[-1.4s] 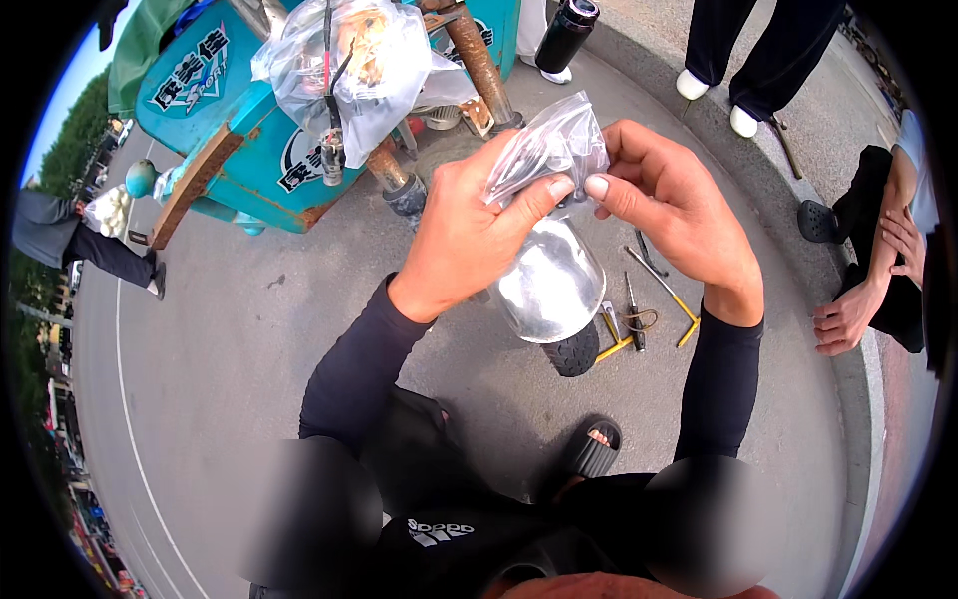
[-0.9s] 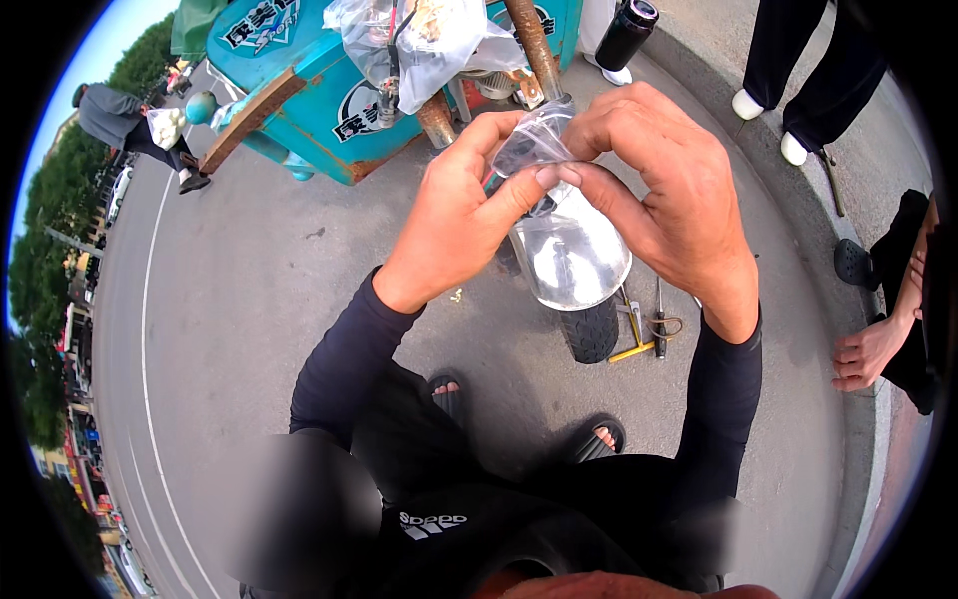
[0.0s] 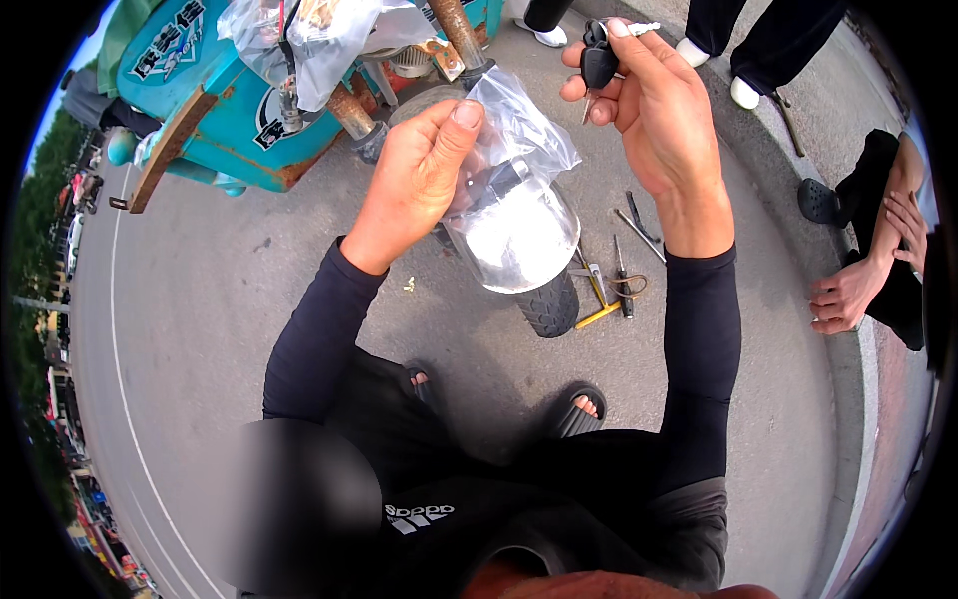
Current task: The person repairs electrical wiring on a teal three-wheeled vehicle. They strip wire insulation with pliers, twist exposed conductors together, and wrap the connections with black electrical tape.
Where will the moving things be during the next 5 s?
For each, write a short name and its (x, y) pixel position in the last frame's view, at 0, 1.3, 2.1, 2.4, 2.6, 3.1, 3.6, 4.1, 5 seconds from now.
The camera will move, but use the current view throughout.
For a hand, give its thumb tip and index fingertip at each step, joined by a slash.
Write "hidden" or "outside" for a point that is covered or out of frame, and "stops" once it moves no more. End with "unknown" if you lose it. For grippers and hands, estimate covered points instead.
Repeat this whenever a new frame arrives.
small clear plastic bag: (512, 138) (531, 91) (542, 369) stops
black-headed keys with white tag: (600, 60) (622, 104) (619, 115) (587, 208) (653, 200) (554, 340) stops
ignition switch with red, green and black wires: (491, 174) (532, 91) (544, 129) (537, 153) (521, 139) (454, 189) (463, 153) (475, 157) (459, 102)
large metal scissors: (614, 283) (614, 283) (614, 283) (614, 283) (614, 283) (596, 273) (613, 263) (666, 179) outside
left hand: (477, 109)/(491, 140) (496, 90)/(485, 126) (490, 127)/(510, 110) (460, 107)/(485, 75) (424, 85)/(451, 59) (436, 83)/(460, 81) (433, 69)/(455, 76) (461, 72)/(482, 78) (407, 10)/(458, 7)
right hand: (616, 25)/(586, 38) (581, 116)/(577, 105) (582, 133)/(566, 115) (570, 166)/(544, 170) (635, 175)/(626, 185) (597, 278)/(600, 274) (620, 274)/(617, 268) (676, 216)/(662, 191) outside

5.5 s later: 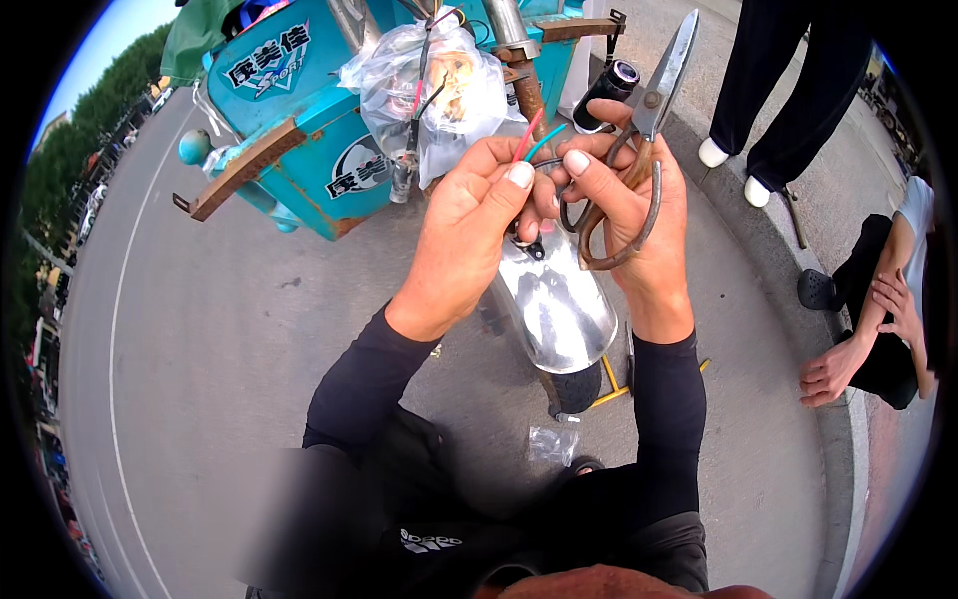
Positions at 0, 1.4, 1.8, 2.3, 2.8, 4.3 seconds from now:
ignition switch with red, green and black wires: (533, 228) (544, 238) (558, 253) (535, 242) (477, 247) (501, 272)
large metal scissors: (636, 147) (619, 172) (634, 184) (609, 184) (600, 231) (569, 223)
left hand: (522, 161)/(546, 156) (485, 160)/(508, 247) (555, 219)/(560, 198) (548, 200)/(545, 190) (489, 157)/(489, 148) (529, 192)/(525, 179)
right hand: (574, 157)/(592, 108) (592, 170)/(596, 134) (588, 181)/(594, 137) (574, 186)/(587, 144) (569, 232)/(596, 166) (574, 246)/(578, 192)

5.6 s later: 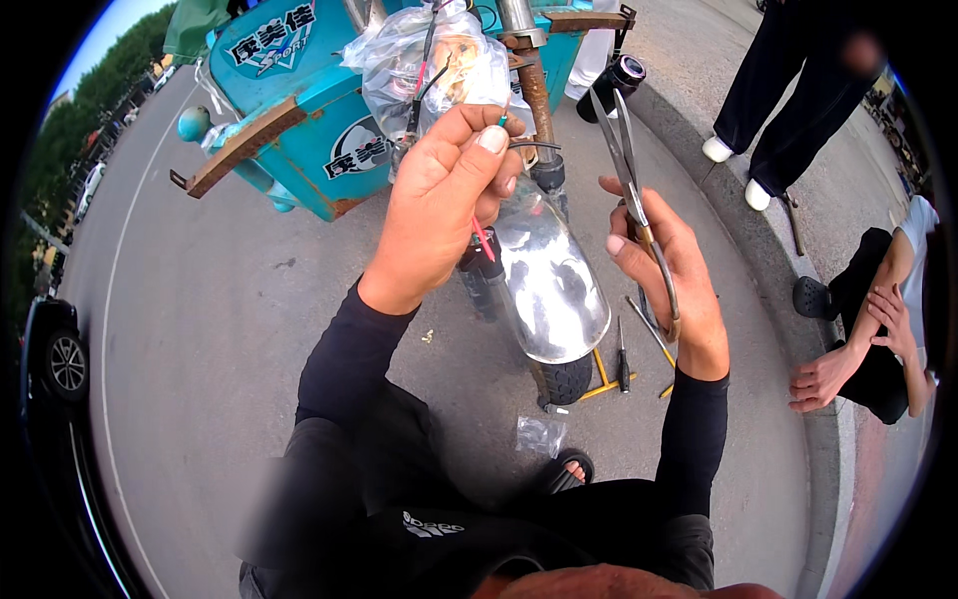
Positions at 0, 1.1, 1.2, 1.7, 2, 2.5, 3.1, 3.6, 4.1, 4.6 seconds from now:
ignition switch with red, green and black wires: (484, 244) (510, 252) (509, 252) (514, 256) (509, 265) (503, 274) (513, 274) (490, 248) (504, 239) (469, 253)
large metal scissors: (639, 222) (591, 217) (589, 217) (581, 216) (579, 213) (582, 225) (603, 243) (652, 312) (622, 377) (622, 377)
left hand: (497, 130)/(518, 130) (535, 175)/(548, 169) (537, 176)/(549, 171) (540, 175)/(546, 177) (536, 171)/(549, 182) (535, 169)/(549, 174) (540, 178)/(559, 179) (529, 152)/(543, 162) (543, 180)/(549, 185) (503, 194)/(519, 208)
right hand: (609, 246)/(604, 191) (579, 242)/(589, 180) (580, 242)/(586, 184) (583, 249)/(581, 193) (581, 246)/(580, 184) (576, 264)/(572, 192) (581, 287)/(560, 208) (652, 325)/(663, 318) (613, 214)/(600, 150) (567, 214)/(529, 174)

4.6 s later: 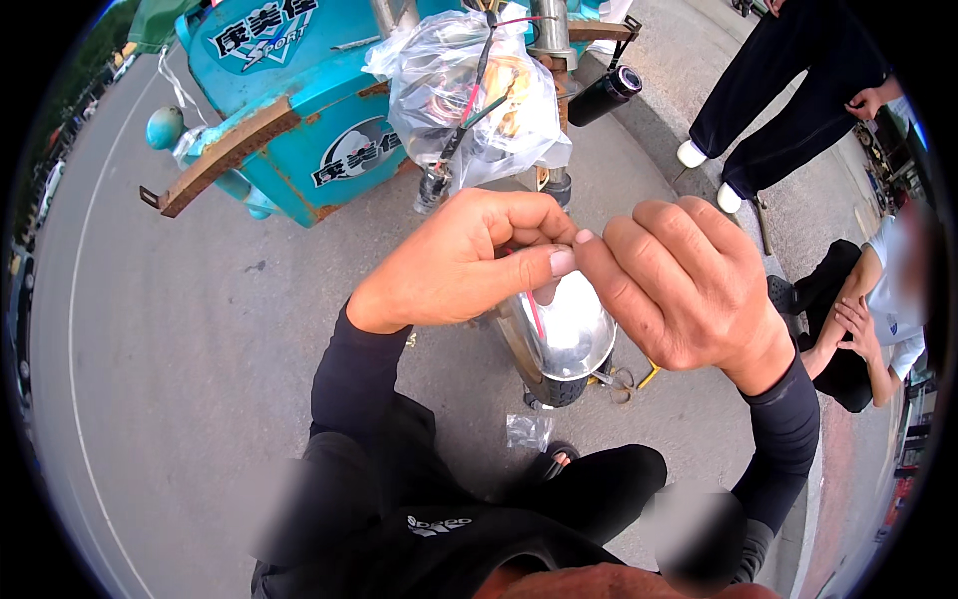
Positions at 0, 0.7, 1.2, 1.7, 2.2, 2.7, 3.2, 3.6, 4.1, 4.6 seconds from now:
ignition switch with red, green and black wires: (533, 307) (510, 289) (529, 253) (566, 239) (565, 229) (462, 101) (493, 126) (499, 120) (496, 127) (488, 120)
thin red vehicle wire: (513, 21) (513, 21) (513, 21) (513, 21) (513, 21) (524, 23) (533, 43) (527, 46) (520, 41) (512, 37)
left hand: (575, 256)/(580, 264) (546, 248)/(558, 250) (538, 229)/(546, 212) (540, 233)/(562, 217) (534, 228)/(556, 199) (479, 27)/(466, 7) (525, 50)/(513, 35) (528, 60)/(505, 48) (518, 59)/(507, 54) (500, 52)/(513, 47)
right hand: (621, 271)/(601, 238) (592, 238)/(583, 220) (605, 232)/(594, 181) (601, 266)/(617, 249) (600, 216)/(608, 247) (557, 29)/(569, 18) (558, 46)/(534, 54) (549, 53)/(530, 58) (544, 51)/(528, 51) (534, 52)/(520, 69)

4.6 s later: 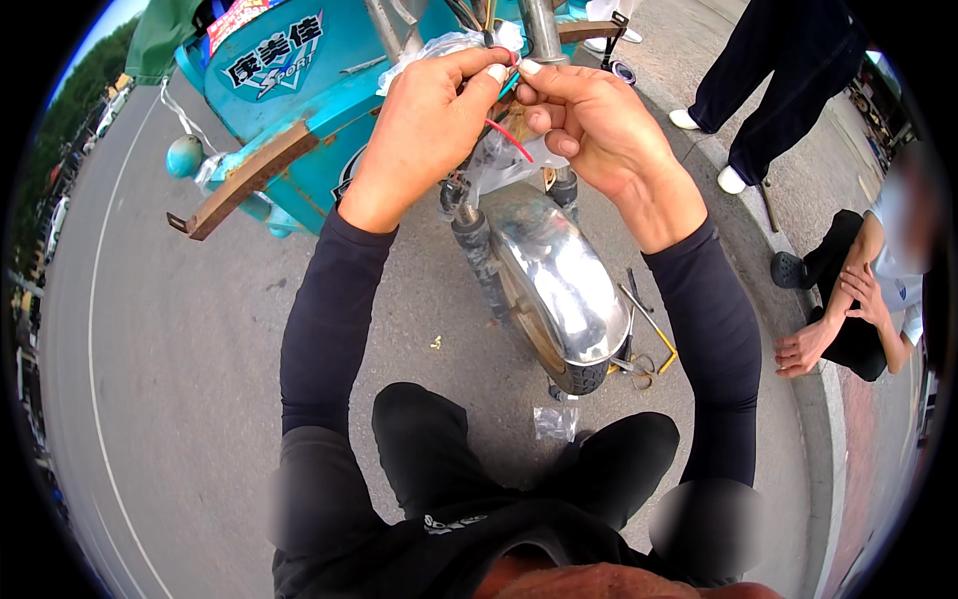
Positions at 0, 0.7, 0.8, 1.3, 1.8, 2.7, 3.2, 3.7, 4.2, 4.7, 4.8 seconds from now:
ignition switch with red, green and black wires: (494, 132) (480, 165) (483, 170) (489, 177) (489, 179) (493, 188) (496, 193) (482, 191) (493, 134) (481, 141) (483, 145)
thin red vehicle wire: (507, 54) (494, 55) (492, 54) (491, 69) (494, 67) (498, 68) (500, 65) (504, 62) stops
left hand: (499, 70)/(509, 62) (487, 60)/(502, 64) (491, 63)/(503, 70) (484, 94)/(483, 96) (477, 85)/(482, 88) (498, 104)/(490, 88) (492, 108)/(502, 83) (501, 102)/(505, 84) stops
right hand: (529, 67)/(517, 84) (512, 66)/(505, 84) (512, 69)/(508, 89) (505, 90)/(506, 92) (516, 85)/(509, 97) (520, 95)/(513, 94) (507, 106)/(510, 93) (519, 84)/(511, 93) (534, 84)/(519, 78) (553, 103)/(536, 78) (543, 97)/(541, 83)

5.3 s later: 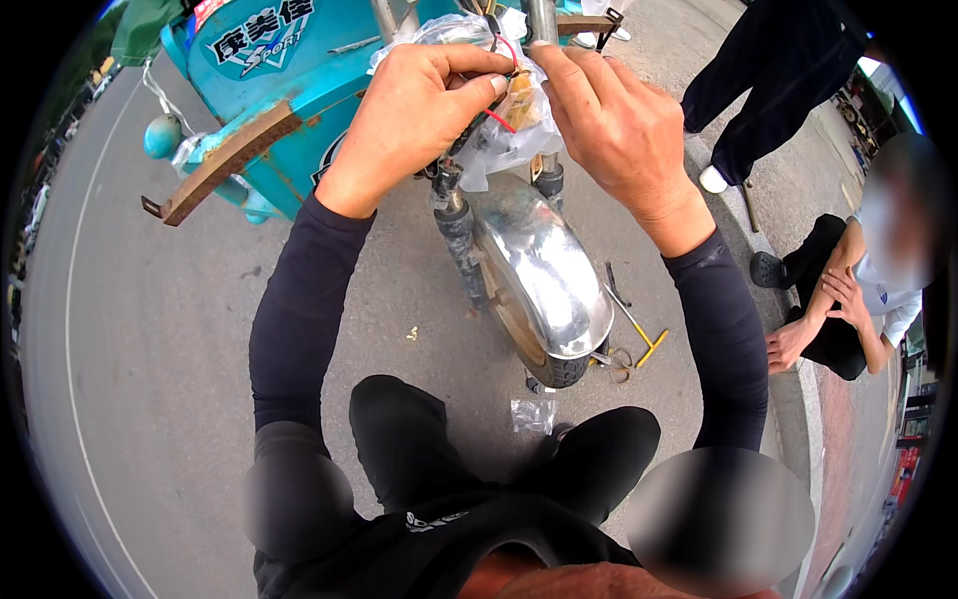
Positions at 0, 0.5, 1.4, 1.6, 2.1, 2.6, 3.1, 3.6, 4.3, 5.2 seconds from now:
ignition switch with red, green and black wires: (464, 138) (463, 136) (453, 141) (433, 154) (437, 155) (436, 153) (413, 170) (412, 167) (411, 160) (398, 155)
thin red vehicle wire: (509, 48) (502, 49) (507, 47) (503, 48) (507, 48) (500, 49) (501, 52) (496, 51) (497, 44) (490, 29)
left hand: (499, 84)/(508, 67) (489, 87)/(497, 68) (492, 87)/(503, 70) (492, 85)/(502, 70) (491, 84)/(503, 65) (484, 87)/(498, 71) (486, 83)/(500, 65) (485, 90)/(495, 73) (472, 78)/(488, 64) (454, 71)/(474, 59)
right hand: (555, 82)/(555, 60) (525, 61)/(520, 90) (543, 73)/(543, 80) (541, 86)/(540, 68) (536, 71)/(521, 80) (507, 76)/(514, 82) (535, 93)/(528, 75) (511, 79)/(525, 79) (516, 93)/(532, 79) (514, 86)/(505, 59)

